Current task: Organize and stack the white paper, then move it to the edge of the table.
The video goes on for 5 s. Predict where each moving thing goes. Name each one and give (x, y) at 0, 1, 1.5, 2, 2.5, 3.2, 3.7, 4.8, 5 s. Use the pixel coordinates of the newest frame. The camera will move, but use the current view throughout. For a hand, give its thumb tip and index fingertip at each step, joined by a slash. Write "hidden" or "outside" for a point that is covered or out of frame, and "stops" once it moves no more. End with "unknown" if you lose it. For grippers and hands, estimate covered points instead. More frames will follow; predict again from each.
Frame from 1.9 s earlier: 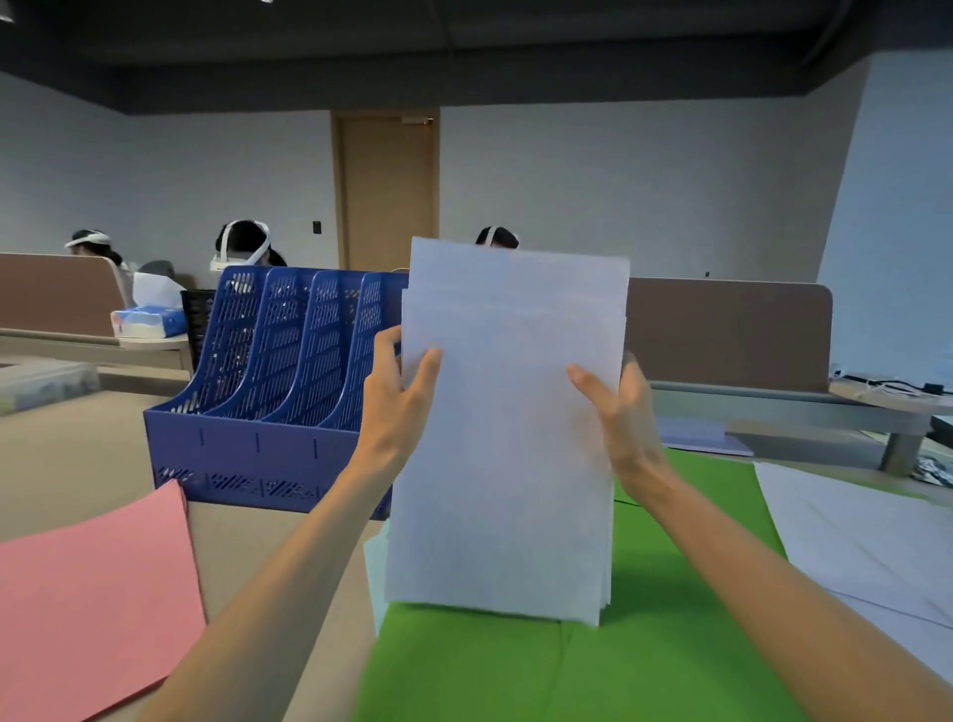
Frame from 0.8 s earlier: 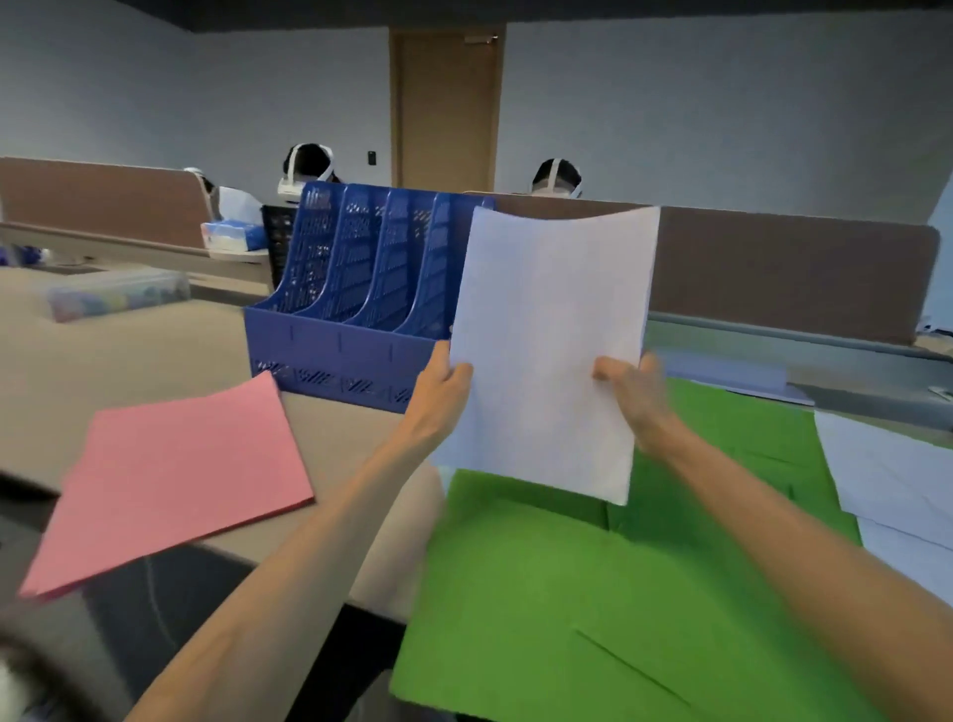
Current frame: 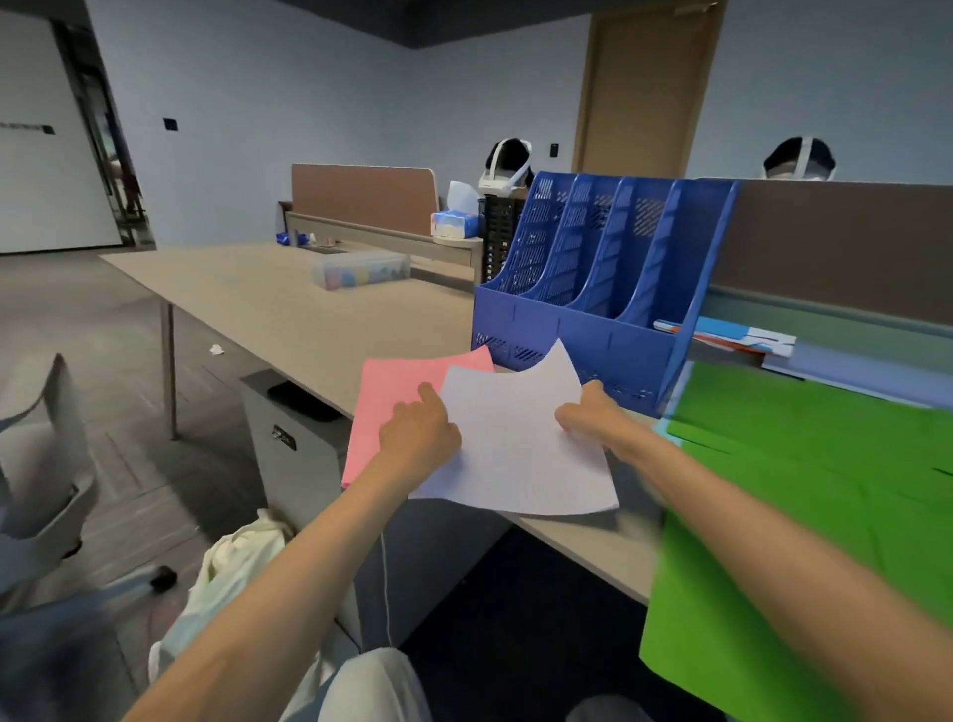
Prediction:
stack of white paper: (517, 435) (578, 449) stops
left hand: (437, 423)/(420, 391) outside outside outside outside outside outside outside outside
right hand: (564, 413)/(585, 391) outside outside outside unknown

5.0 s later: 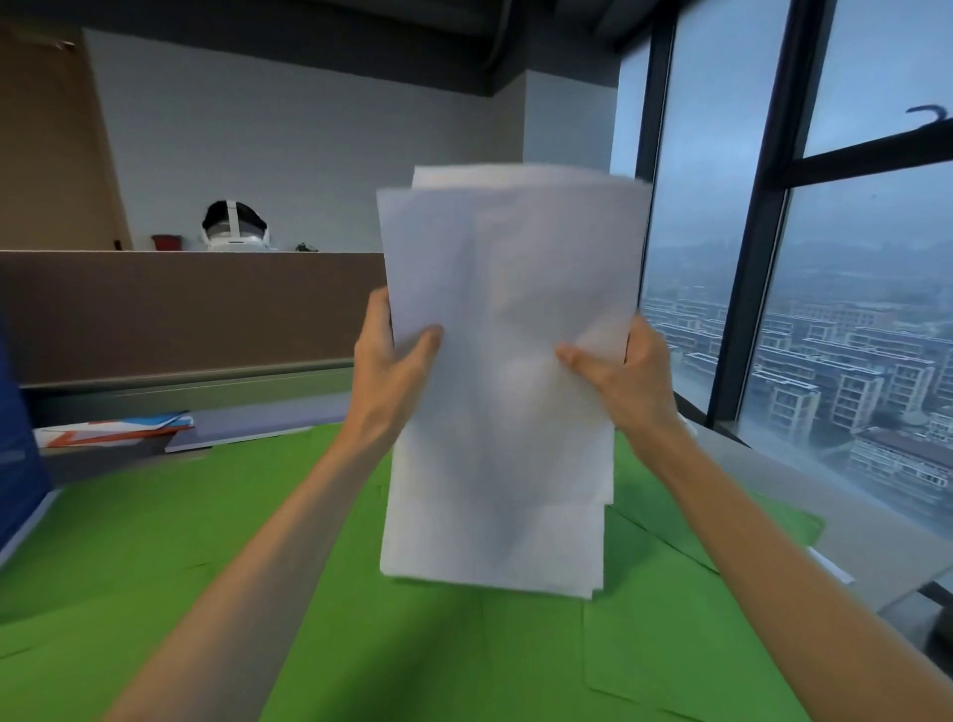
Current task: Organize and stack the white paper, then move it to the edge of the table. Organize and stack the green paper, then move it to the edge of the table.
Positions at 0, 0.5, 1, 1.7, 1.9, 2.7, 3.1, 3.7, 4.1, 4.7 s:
stack of white paper: (506, 380) (509, 349) (492, 428) (503, 434) (499, 408) (31, 501) outside outside outside outside
left hand: (438, 329)/(424, 297) (435, 342)/(424, 322) (427, 380)/(418, 355) (439, 446)/(439, 427) (421, 413)/(406, 429) outside unknown
right hand: (558, 351)/(584, 315) (560, 342)/(580, 322) (555, 386)/(560, 361) (547, 457)/(553, 439) (558, 426)/(561, 402) (83, 518)/(80, 538) outside outside outside outside

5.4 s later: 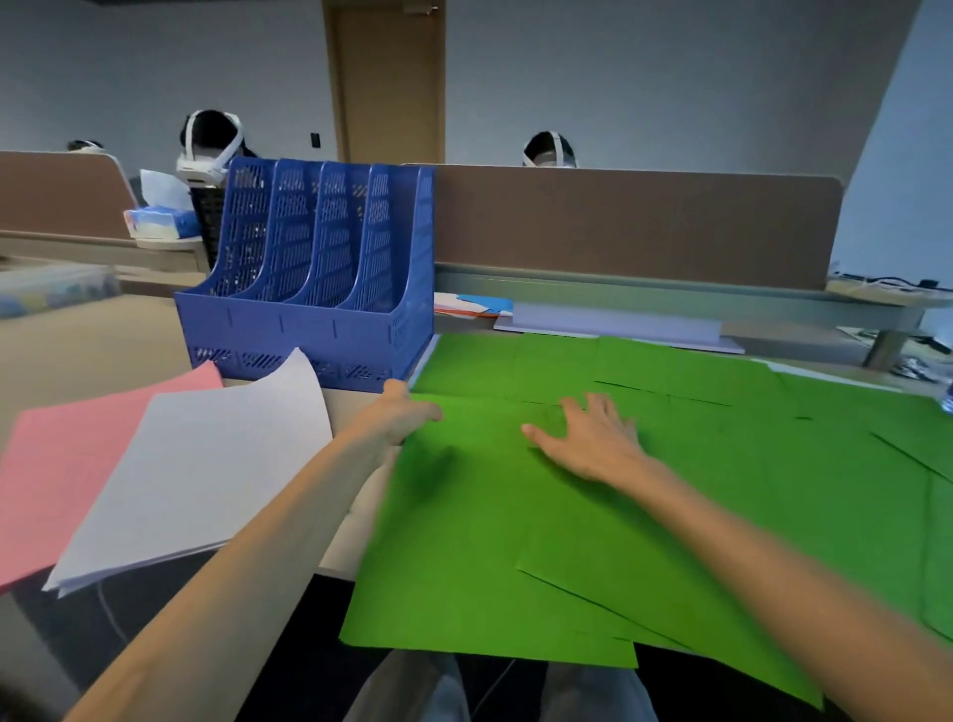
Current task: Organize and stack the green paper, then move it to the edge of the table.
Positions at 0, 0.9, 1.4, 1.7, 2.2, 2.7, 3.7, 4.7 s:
stack of green paper: (566, 514) (561, 530) (551, 556) (541, 502) (548, 357) (541, 400) (519, 408) (533, 403)
left hand: (441, 412)/(404, 388) (453, 416)/(429, 402) (501, 432)/(457, 409) (505, 389)/(465, 361) (490, 319)/(474, 304) (466, 369)/(437, 360) (452, 376)/(422, 352) (482, 376)/(475, 361)
right hand: (524, 427)/(562, 400) (594, 419)/(630, 406) (550, 430)/(573, 408) (563, 389)/(601, 383) (601, 313)/(639, 306) (594, 367)/(600, 362) (589, 379)/(613, 369) (613, 340)/(625, 354)

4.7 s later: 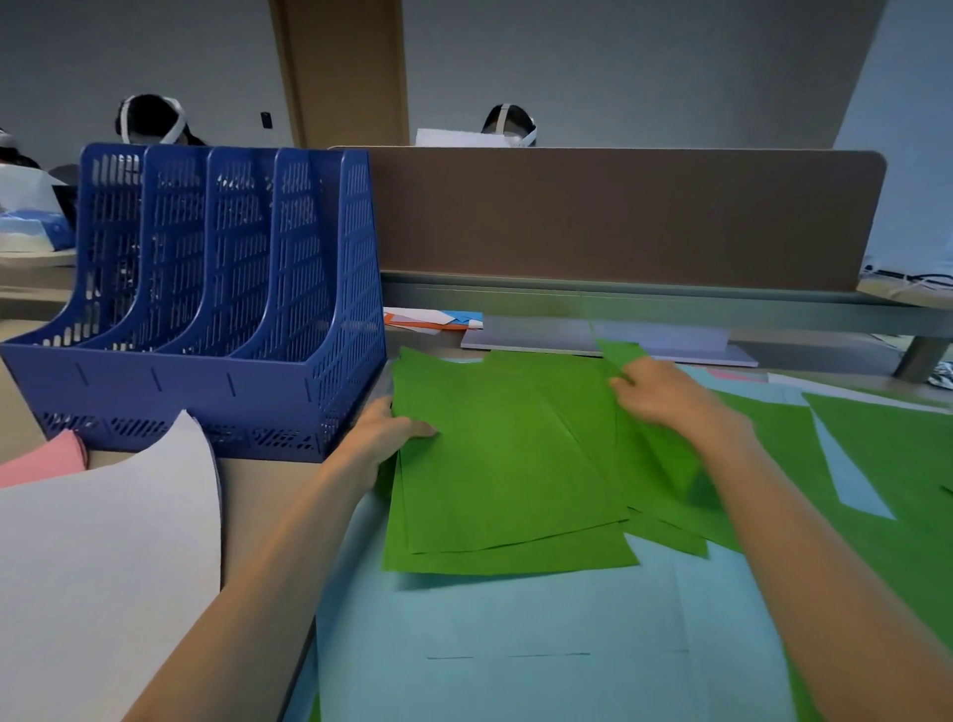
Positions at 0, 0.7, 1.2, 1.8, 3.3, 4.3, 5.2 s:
stack of green paper: (509, 462) (503, 448) (489, 469) (507, 490) (508, 499) (512, 479) (452, 441)
left hand: (441, 434)/(431, 411) (436, 410)/(415, 363) (426, 410)/(410, 389) (442, 440)/(426, 417) (444, 439)/(421, 404) (454, 422)/(440, 375) (374, 382)/(358, 338)
right hand: (609, 376)/(623, 391) (529, 411)/(550, 385) (581, 415)/(587, 393) (604, 442)/(619, 425) (557, 440)/(559, 441) (546, 384)/(561, 368) (574, 320)/(517, 349)

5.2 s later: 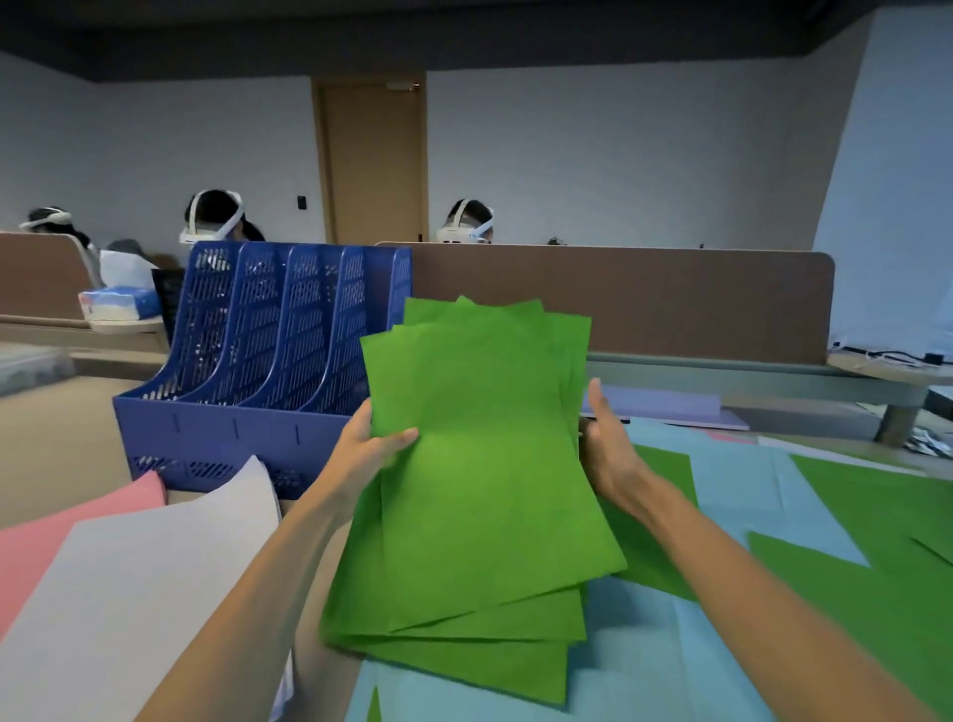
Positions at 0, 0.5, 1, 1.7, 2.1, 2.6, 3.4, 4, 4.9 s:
stack of green paper: (479, 484) (492, 563) (488, 465) (531, 378) (534, 418) (530, 409) (616, 504) (613, 461) (625, 406)
left hand: (418, 432)/(406, 396) (430, 512)/(407, 500) (432, 393)/(395, 351) (478, 358)/(442, 319) (460, 375)/(427, 343) (439, 345)/(429, 326) (541, 466)/(513, 434) (551, 461)/(524, 453) (529, 369)/(532, 378)
right hand: (580, 385)/(533, 409) (539, 500)/(542, 483) (542, 418)/(550, 425) (569, 390)/(579, 355) (561, 385)/(585, 372) (589, 334)/(625, 316) (656, 478)/(654, 483) (665, 436)/(660, 416) (704, 383)/(707, 363)

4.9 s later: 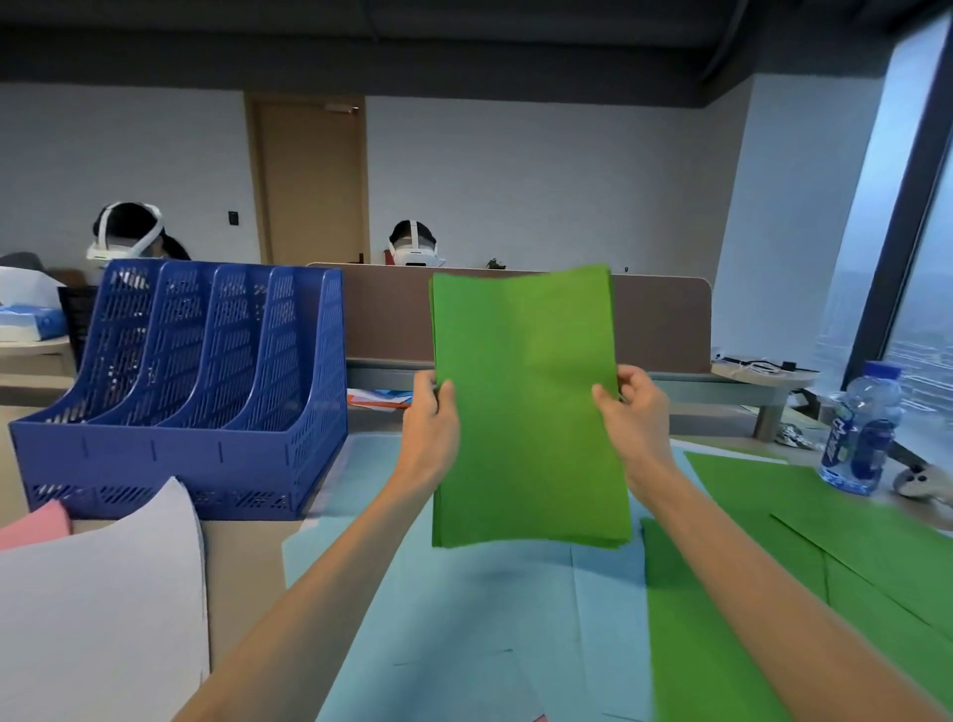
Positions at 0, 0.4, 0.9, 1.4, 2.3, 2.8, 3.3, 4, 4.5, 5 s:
stack of green paper: (527, 409) (516, 420) (221, 498) (89, 647) (146, 633) hidden hidden hidden hidden hidden
stack of green paper: (819, 588) (819, 588) (819, 588) (819, 588) (819, 588) (922, 711) (931, 715) (918, 632) (899, 620) (894, 622)
left hand: (446, 381)/(450, 389) (444, 455)/(447, 451) (107, 524)/(109, 515) outside (582, 523)/(583, 512) (708, 541)/(698, 532) (764, 601)/(739, 587) (733, 515)/(727, 516) (748, 513)/(755, 513) (771, 518)/(725, 491)
right hand: (594, 388)/(596, 371) (574, 448)/(567, 439) (316, 476)/(300, 463) (213, 574)/(203, 586) (648, 523)/(635, 514) (817, 615)/(890, 598) (823, 625)/(890, 631) (825, 531)/(851, 555) (870, 583)/(919, 567) (878, 578)/(937, 596)

